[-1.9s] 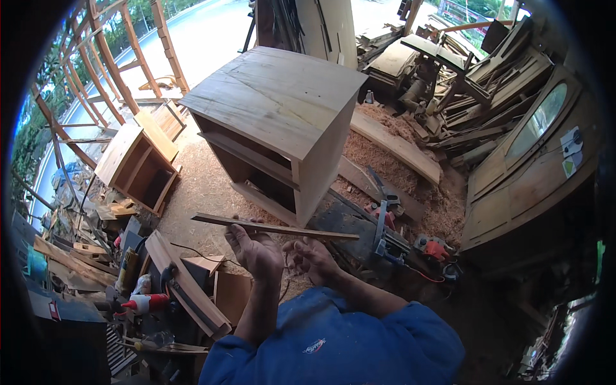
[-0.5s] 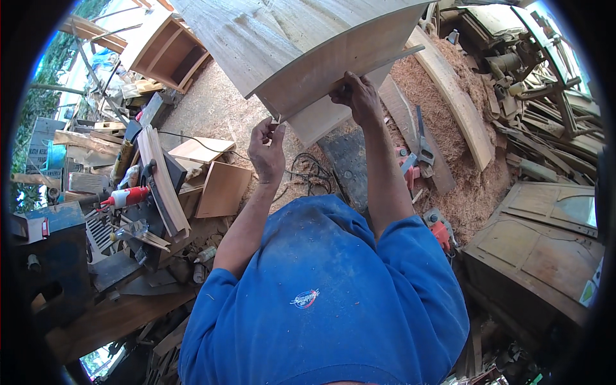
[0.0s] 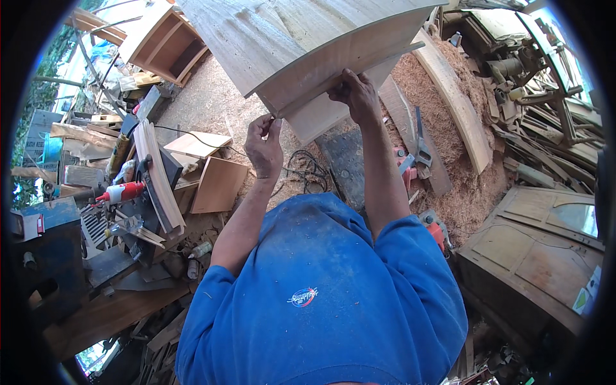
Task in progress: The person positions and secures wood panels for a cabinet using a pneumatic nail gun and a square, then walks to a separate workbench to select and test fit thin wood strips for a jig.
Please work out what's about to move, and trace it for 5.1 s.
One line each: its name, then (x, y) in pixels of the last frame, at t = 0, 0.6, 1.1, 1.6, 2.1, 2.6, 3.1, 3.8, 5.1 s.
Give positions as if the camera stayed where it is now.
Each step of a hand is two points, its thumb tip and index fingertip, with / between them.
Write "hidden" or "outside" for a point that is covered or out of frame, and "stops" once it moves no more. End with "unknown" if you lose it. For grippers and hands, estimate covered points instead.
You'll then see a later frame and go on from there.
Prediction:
thin wood strip: (345, 78) (340, 77) (335, 77) (337, 72) (342, 67) (318, 78) (317, 80) (315, 79) (316, 73)
left hand: (277, 121)/(270, 116) (274, 118)/(270, 117) (272, 118)/(268, 117) (269, 118)/(265, 116) (352, 77)/(378, 60) (332, 69)/(365, 51) stops
right hand: (348, 68)/(341, 75) (345, 68)/(338, 77) (314, 87)/(304, 96) (309, 87)/(300, 95) (305, 85)/(297, 85) (288, 108)/(292, 104) (269, 116)/(276, 111) (269, 109)/(264, 113) (381, 217)/(385, 211)

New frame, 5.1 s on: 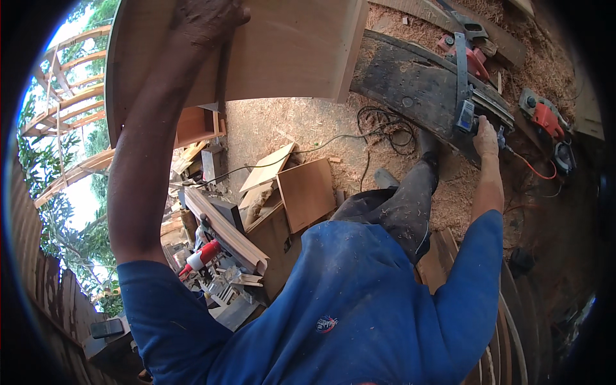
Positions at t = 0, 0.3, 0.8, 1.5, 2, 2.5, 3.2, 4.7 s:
thin wood strip: (228, 34) (229, 39) (233, 45) (239, 49) (238, 52) (237, 55) (237, 53) hidden
blue pneumatic nail gun: (480, 114) (485, 122) (317, 123) (278, 114) (280, 112) (284, 116) (283, 112) (468, 120)
left hand: (242, 11)/outside (241, 11)/outside (243, 7)/outside outside unknown
right hand: (481, 128)/(480, 118) (484, 136)/(492, 122) (331, 147)/(329, 127) (303, 139)/(297, 108) (307, 138)/(302, 107) (306, 133)/(301, 110) (304, 148)/(298, 112) (476, 140)/(487, 135)

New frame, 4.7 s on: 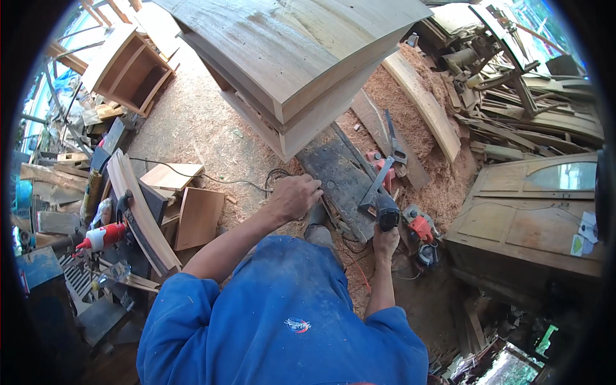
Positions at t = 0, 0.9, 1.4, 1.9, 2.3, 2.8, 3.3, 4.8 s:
blue pneumatic nail gun: (387, 214) (382, 222) (382, 218) (353, 200) (336, 178) stops
metal try square: (372, 191) (372, 191) (372, 191) (372, 191) (372, 191) (372, 191) (377, 194) (269, 94)
left hand: (322, 195)/(318, 186) (378, 48)/(376, 41) (381, 42)/(379, 37) (374, 157)/(377, 139) (279, 227)/(277, 214) (280, 209)/(278, 197) (277, 204)/(275, 191) (276, 131)/(275, 131)
right hand: (378, 226)/(385, 225) (371, 232)/(388, 222) (371, 224)/(387, 211) (339, 206)/(349, 189) (325, 179)/(341, 167) (369, 222)/(375, 210) (371, 214)/(374, 211) (275, 147)/(276, 135)

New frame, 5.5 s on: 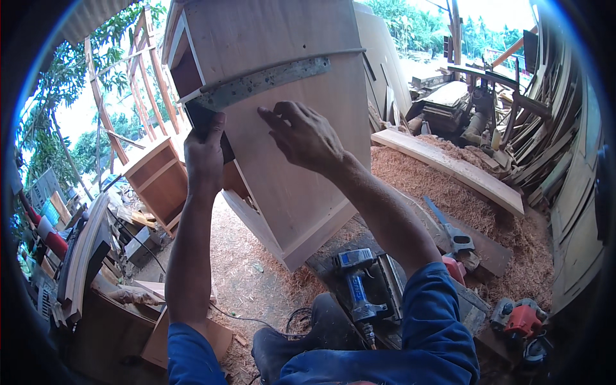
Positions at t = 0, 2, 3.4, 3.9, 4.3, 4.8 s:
blue pneumatic nail gun: (367, 286) (367, 286) (367, 286) (367, 286) (365, 278) (373, 268)
metal try square: (227, 95) (236, 93) (229, 98) (227, 100) (226, 103) (256, 79)
left hand: (218, 115)/(222, 121) (238, 121)/(229, 118) (239, 113)/(233, 118) (249, 105)/(246, 106) (235, 105)/(240, 114) (243, 106)/(237, 113)
right hand: (276, 133)/(263, 109) (282, 88)/(264, 58) (219, 87)/(216, 77) (255, 83)/(248, 66) (347, 306)/(365, 289) (367, 285)/(372, 264)

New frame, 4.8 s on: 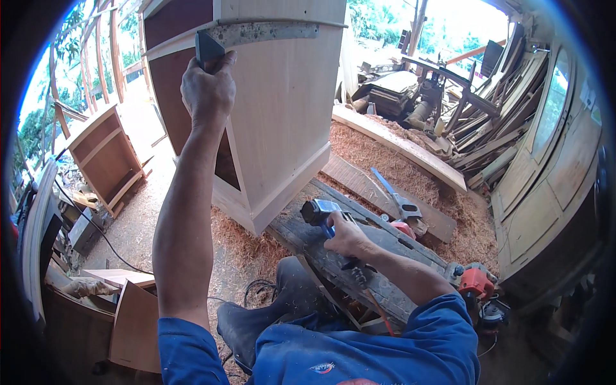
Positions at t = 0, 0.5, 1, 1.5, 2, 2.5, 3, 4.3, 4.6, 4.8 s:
blue pneumatic nail gun: (334, 228) (386, 84) (349, 55) (339, 56) (337, 56) (338, 56) (335, 58) (358, 56) stops
metal try square: (238, 35) (233, 39) (227, 39) stops
left hand: (230, 54)/(218, 62) (223, 58)/(212, 65) (221, 56)/(210, 62) (221, 57)/(211, 64) (222, 58)/(211, 65) (225, 57)/(214, 65) (224, 58)/(214, 65) (219, 58)/(208, 65) stops
right hand: (331, 244)/(333, 224) (379, 87)/(380, 89) (345, 59)/(343, 63) (334, 61)/(333, 66) (332, 60)/(332, 64) (335, 60)/(330, 64) (333, 62)/(325, 60) (354, 57)/(350, 58) stops

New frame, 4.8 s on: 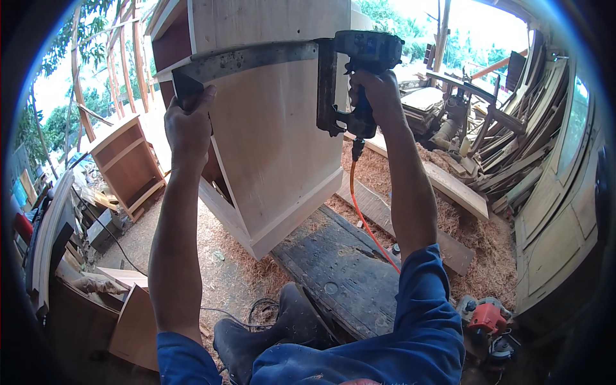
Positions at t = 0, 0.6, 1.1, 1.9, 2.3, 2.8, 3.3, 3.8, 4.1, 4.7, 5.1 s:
thin wood strip: (278, 41) (278, 41) (278, 41) (276, 43) (273, 43) (280, 41) (282, 40) (278, 42) (274, 42) (238, 87) (269, 69)
blue pneumatic nail gun: (358, 76) (359, 75) (341, 210) (351, 269) stops
metal try square: (220, 65) (221, 65) (222, 66) (220, 65) (216, 64) (220, 66) (260, 170) (303, 219) (306, 220) (311, 228) (311, 228)
left hand: (210, 88)/(203, 95) (211, 85)/(204, 94) (210, 84)/(204, 92) (207, 86)/(199, 94) (206, 85)/(199, 91) (219, 88)/(209, 92) (255, 191)/(234, 188) (293, 229)/(278, 221) (294, 235)/(280, 220) (358, 20)/(357, 16) (348, 44)/(348, 38)
right hand: (357, 77)/(352, 76) (359, 72)/(356, 79) (357, 222)/(354, 207) (318, 62)/(309, 42) (324, 54)/(313, 35) (297, 47)/(296, 37) (307, 45)/(301, 36) (308, 47)/(297, 38) (305, 48)/(295, 38) (299, 72)/(302, 57) (287, 72)/(283, 56)

